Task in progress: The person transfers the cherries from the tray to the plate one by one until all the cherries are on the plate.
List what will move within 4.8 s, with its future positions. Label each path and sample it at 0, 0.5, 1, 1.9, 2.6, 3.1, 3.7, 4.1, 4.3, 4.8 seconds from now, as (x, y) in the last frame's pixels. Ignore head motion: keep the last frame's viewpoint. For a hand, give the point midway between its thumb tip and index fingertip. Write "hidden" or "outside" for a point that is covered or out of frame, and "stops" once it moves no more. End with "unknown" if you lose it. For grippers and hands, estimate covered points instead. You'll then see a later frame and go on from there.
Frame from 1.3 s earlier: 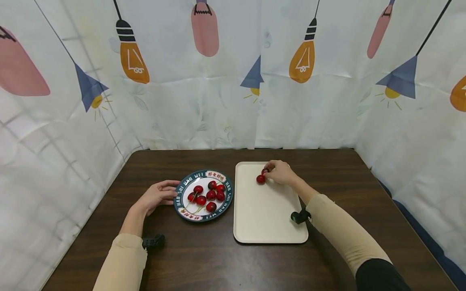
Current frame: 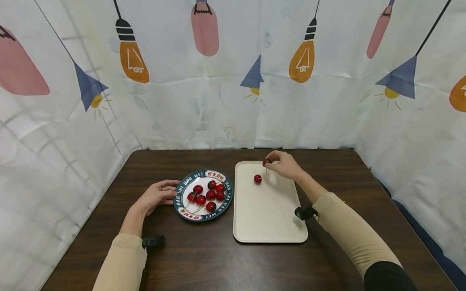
red cherry: (266, 163) (255, 164) (241, 170) (218, 182) (208, 186) (193, 188) stops
right hand: (258, 163) (248, 164) (233, 169) (210, 182) (199, 188) (200, 184) (221, 179) (235, 179) (243, 178) (255, 177)

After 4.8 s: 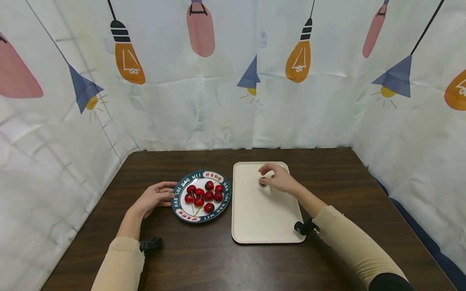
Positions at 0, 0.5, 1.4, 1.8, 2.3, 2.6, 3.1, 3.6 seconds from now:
red cherry: (262, 182) (263, 181) (254, 176) (243, 177) (227, 179) (219, 179) (208, 182) (201, 184)
right hand: (253, 177) (256, 182) (246, 179) (235, 180) (217, 182) (209, 183) (197, 185) (193, 182)

